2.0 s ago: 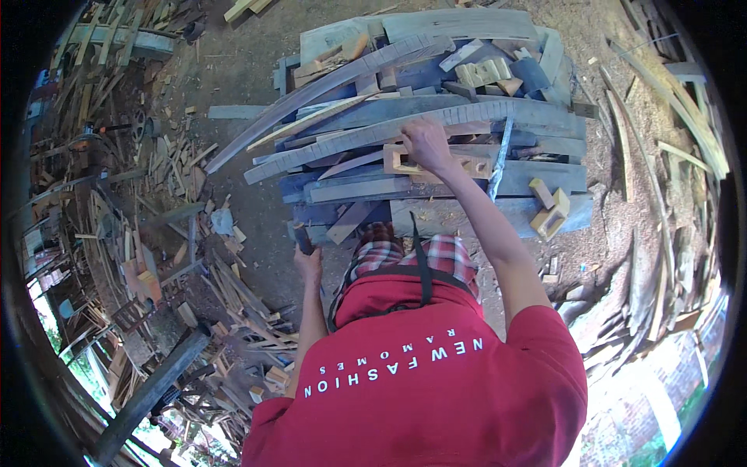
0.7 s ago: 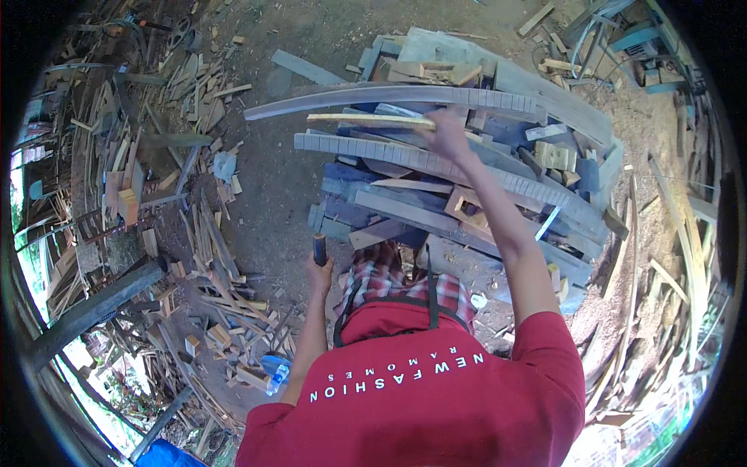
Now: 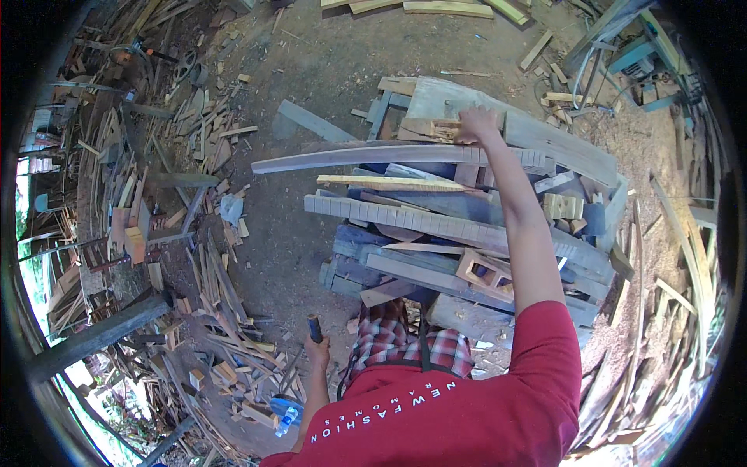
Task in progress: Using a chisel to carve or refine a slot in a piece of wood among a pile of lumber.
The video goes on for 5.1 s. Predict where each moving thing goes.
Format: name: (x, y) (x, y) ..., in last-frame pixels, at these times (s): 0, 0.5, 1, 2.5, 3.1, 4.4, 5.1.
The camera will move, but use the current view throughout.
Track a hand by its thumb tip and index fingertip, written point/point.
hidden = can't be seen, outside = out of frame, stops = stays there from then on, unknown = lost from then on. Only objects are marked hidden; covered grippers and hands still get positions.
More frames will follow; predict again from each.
chisel with dark handle: (315, 329) (317, 323) (293, 304) (501, 266) (537, 304) (491, 277) (482, 296)
wood piece with square slots: (496, 278) (496, 278) (496, 278) (499, 271) (518, 271) (492, 264) (492, 264)
wooden mallet block: (564, 338) (564, 338) (564, 338) (554, 343) (536, 337) (511, 346) (520, 343)
rough orange-ended wood chunk: (432, 128) (440, 132) (438, 130) (461, 136) stops
left hand: (326, 335)/(320, 334) (329, 327)/(322, 325) (311, 309)/(301, 299) (498, 286)/(505, 270) (528, 335)/(541, 303) (502, 280)/(500, 268) (498, 298)/(498, 294)
right hand: (465, 137)/(466, 124) (465, 130)/(464, 123) (451, 133)/(452, 125) (541, 355)/(538, 330) (513, 352)/(547, 345) (514, 350)/(508, 340) (524, 347)/(519, 342)

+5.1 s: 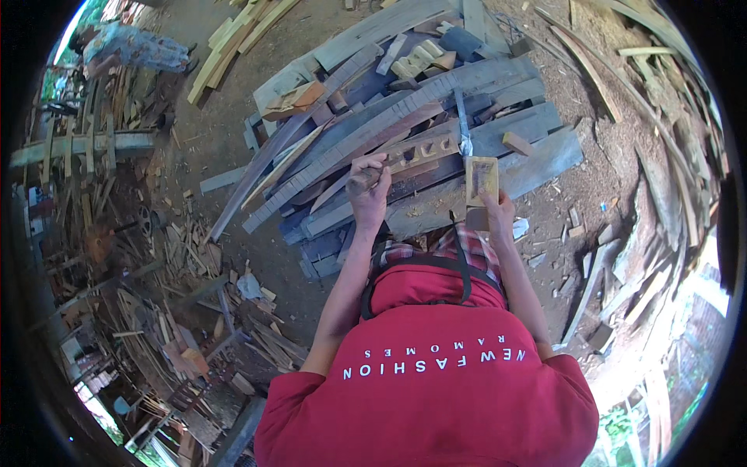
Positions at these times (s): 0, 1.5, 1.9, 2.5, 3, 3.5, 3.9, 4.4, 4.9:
chisel with dark handle: (366, 179) (385, 164) (374, 168) (356, 174) (391, 163) (446, 166) (449, 159) (443, 157) (438, 156)
wooden mallet block: (481, 190) (347, 148) (326, 174) (360, 130) (454, 132) (504, 150) (503, 152) (501, 147) (506, 156)
left hand: (386, 169)/(378, 166) (399, 158)/(390, 155) (401, 161)/(391, 152) (378, 165)/(364, 160) (406, 162)/(399, 152) (461, 170)/(457, 158) (463, 159)/(459, 150) (460, 160)/(449, 148) (451, 159)/(442, 147)
right hand: (483, 190)/(485, 191) (378, 159)/(341, 110) (357, 188)/(308, 154) (385, 154)/(354, 101) (465, 148)/(469, 103) (509, 166)/(518, 123) (511, 170)/(520, 125) (506, 181)/(529, 135) (498, 198)/(528, 150)

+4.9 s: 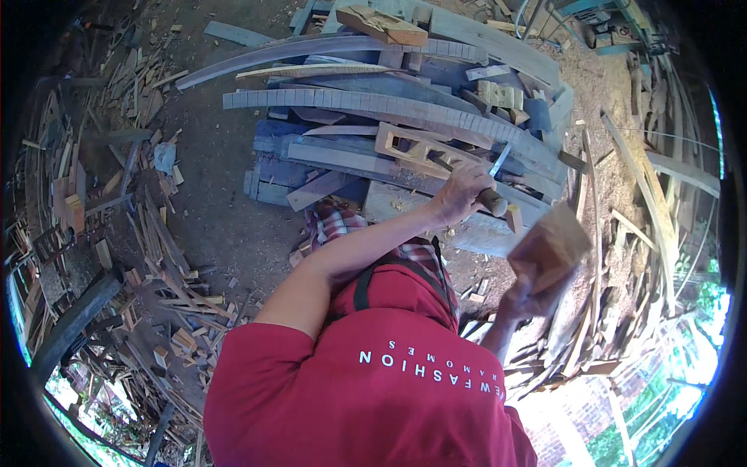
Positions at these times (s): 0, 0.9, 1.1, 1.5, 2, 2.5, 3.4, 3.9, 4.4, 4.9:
wooden mallet block: (549, 248) (542, 232) (550, 234) (563, 253) (541, 224) (564, 252) (559, 236) (558, 243) (542, 231) (555, 240)
left hand: (483, 199)/(491, 188) (500, 202)/(504, 189) (500, 200)/(504, 187) (500, 199)/(506, 186) (496, 198)/(502, 188) (495, 195)/(499, 184) (503, 192)/(508, 182) stops
right hand: (521, 270)/(563, 256) (533, 254)/(568, 237) (538, 256)/(576, 241) (541, 259)/(578, 252) (523, 248)/(565, 235) (530, 258)/(573, 249) (538, 253)/(580, 247) (541, 262)/(581, 260) (528, 252)/(568, 246) (531, 252)/(575, 244)

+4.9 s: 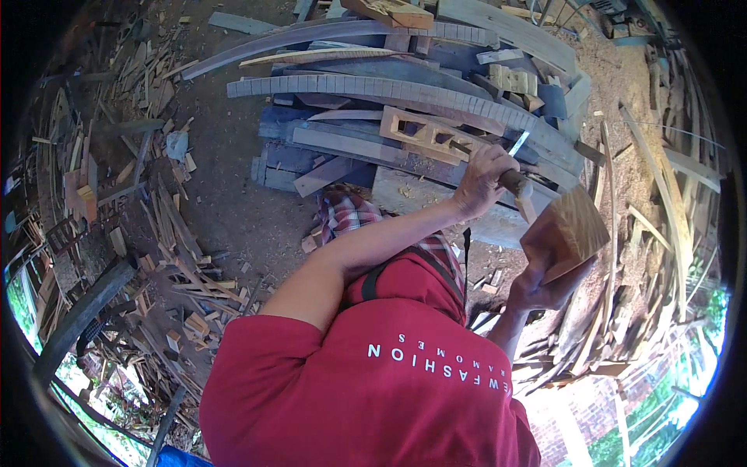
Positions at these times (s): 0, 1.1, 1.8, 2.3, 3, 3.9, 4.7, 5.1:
chisel with dark handle: (500, 173) (499, 180) (498, 177) (503, 195) (407, 134) (404, 118) (404, 121) (449, 99)
wood piece with square slots: (431, 137) (431, 137) (431, 137) (431, 137) (448, 155) (438, 133) (438, 137) (447, 140)
wooden mallet block: (565, 233) (547, 221) (578, 246) (552, 237) (485, 186) (474, 144) (474, 158) (496, 190)
left hand: (512, 180)/(515, 170) (511, 187)/(514, 177) (506, 186)/(507, 176) (516, 208)/(516, 195) (411, 152)/(408, 118) (412, 130)/(399, 106) (408, 135)/(403, 113) (476, 116)/(464, 109)
right hand: (539, 245)/(587, 239) (536, 250)/(576, 230) (558, 266)/(599, 251) (539, 263)/(580, 249) (489, 191)/(491, 181) (476, 152)/(478, 147) (480, 167)/(492, 160) (498, 196)/(502, 190)

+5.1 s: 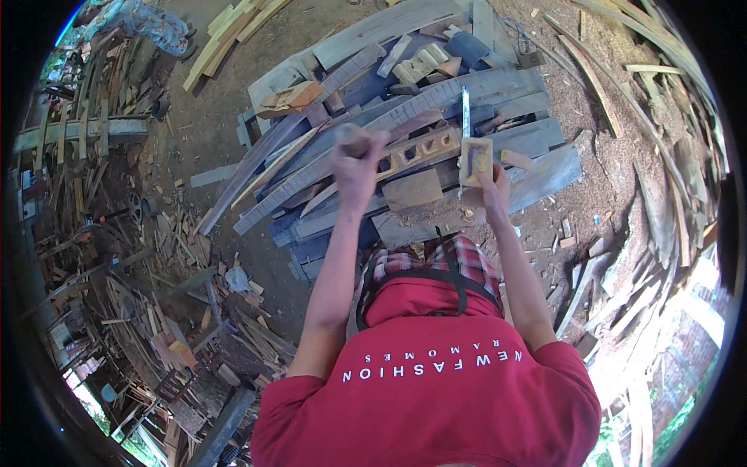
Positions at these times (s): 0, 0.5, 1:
chisel with dark handle: (354, 145) (461, 167) (452, 156)
wooden mallet block: (475, 167) (503, 204) (501, 189)
left hand: (383, 139)/(371, 141) (473, 176)/(467, 160) (466, 164)/(456, 147)
right hand: (478, 172)/(482, 163) (504, 205)/(505, 197) (499, 192)/(502, 183)

